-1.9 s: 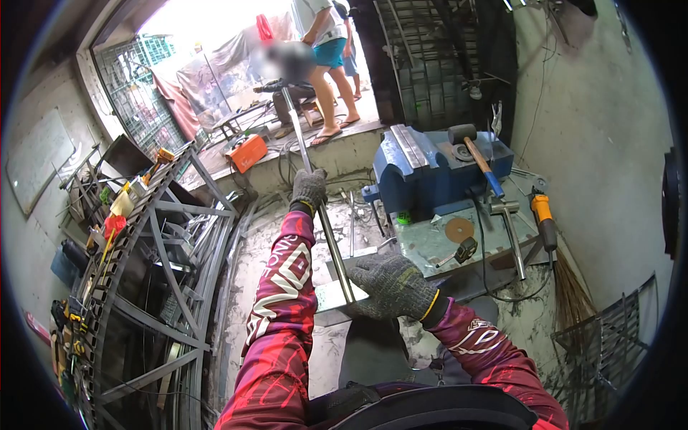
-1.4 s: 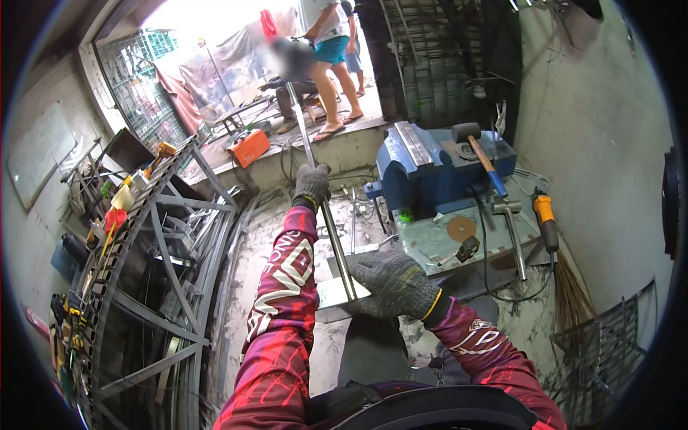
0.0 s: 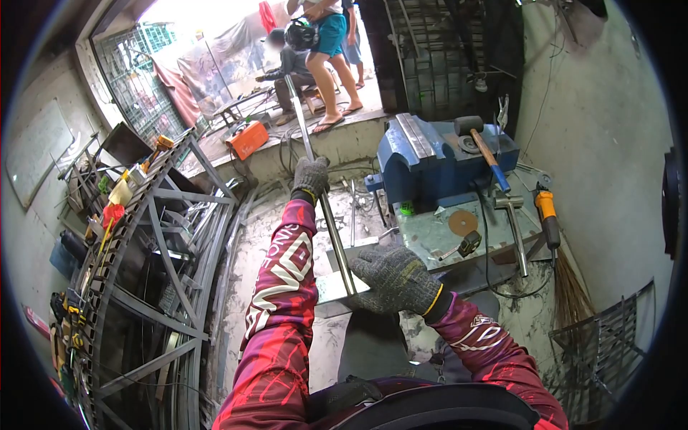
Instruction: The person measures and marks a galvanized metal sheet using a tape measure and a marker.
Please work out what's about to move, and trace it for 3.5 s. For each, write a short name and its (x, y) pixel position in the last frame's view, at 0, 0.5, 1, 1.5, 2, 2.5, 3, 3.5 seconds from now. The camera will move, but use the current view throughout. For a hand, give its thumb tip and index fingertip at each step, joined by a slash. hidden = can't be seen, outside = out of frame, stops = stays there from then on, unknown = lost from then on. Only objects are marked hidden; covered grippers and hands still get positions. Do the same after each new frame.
long-handled metal dustpan: (344, 267) (347, 268) (346, 267) (347, 268) (346, 267) (344, 269) (349, 265) (379, 302)
left hand: (323, 159)/(319, 168) (326, 155)/(319, 166) (323, 165)/(324, 167) (325, 156)/(321, 165) (323, 156)/(318, 165) (323, 159)/(321, 169) (334, 152)/(327, 162) (329, 76)/(326, 84)
right hand: (357, 300)/(354, 259) (357, 295)/(351, 260) (359, 295)/(350, 257) (356, 296)/(351, 260) (357, 297)/(353, 261) (356, 300)/(358, 268) (364, 297)/(366, 266) (403, 347)/(395, 319)

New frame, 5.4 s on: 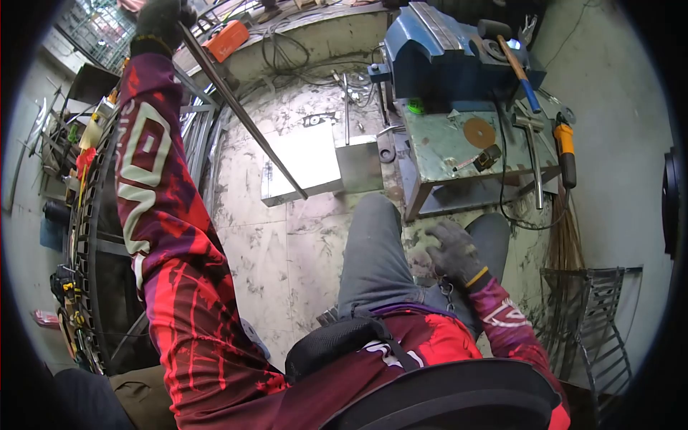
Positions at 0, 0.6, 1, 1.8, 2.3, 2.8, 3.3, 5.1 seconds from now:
long-handled metal dustpan: (286, 174) (351, 173) (360, 193) (349, 179) (355, 172) (353, 169) (351, 164) (313, 166)
left hand: outside outside (306, 5)/(303, 12) (329, 58)/(315, 43) (340, 58)/(332, 48) (333, 57)/(326, 49) (342, 68)/(335, 67) (315, 24)/(312, 35)
right hand: (429, 248)/(428, 231) (382, 205)/(381, 190) (384, 227)/(380, 192) (372, 213)/(374, 179) (362, 207)/(375, 161) (372, 192)/(368, 162) (363, 200)/(373, 157) (449, 217)/(469, 171)

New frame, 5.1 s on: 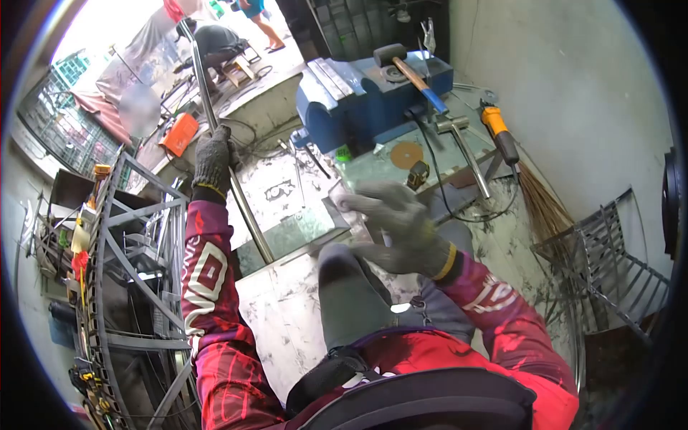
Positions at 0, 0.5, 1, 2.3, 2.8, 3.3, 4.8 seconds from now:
long-handled metal dustpan: (257, 236) (229, 213) (261, 268) (282, 274) (288, 278) (289, 231) (311, 218)
left hand: (225, 123)/(226, 132) (149, 97)/(152, 112) (204, 184)/(206, 186) (262, 228)/(261, 230) (287, 299)/(280, 288) (285, 252)/(278, 239) (302, 226)/(296, 216)
right hand: (358, 245)/(352, 204) (419, 282)/(417, 267) (395, 280)/(394, 270) (301, 287)/(304, 280) (303, 275)/(304, 275) (304, 226)/(304, 222) (317, 246)/(314, 239)

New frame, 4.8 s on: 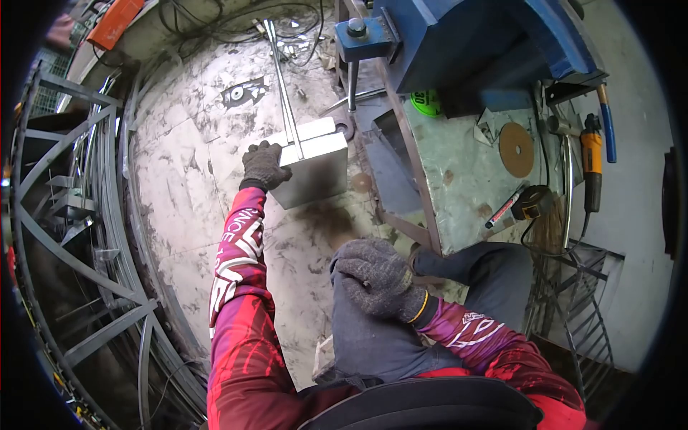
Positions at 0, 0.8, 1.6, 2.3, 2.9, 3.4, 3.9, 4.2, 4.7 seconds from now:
folded galvanized metal sheet: (396, 145) (396, 145) (396, 145) (396, 145) (396, 145) (377, 135) (368, 124) (361, 115) (363, 139)
left hand: (287, 175)/(277, 155) (277, 164)/(277, 143) (262, 164)/(256, 141) (300, 196)/(287, 178) (404, 169)/(399, 157) (428, 150)/(426, 140) (395, 158)/(394, 143) (397, 164)/(393, 146) (397, 206)/(388, 186)
right hand: (347, 280)/(342, 266) (348, 280)/(343, 267) (348, 280)/(344, 268) (350, 284)/(344, 271) (431, 265)/(421, 257) (407, 247)/(410, 207) (412, 247)/(420, 213) (414, 253)/(421, 221) (418, 258)/(429, 228)

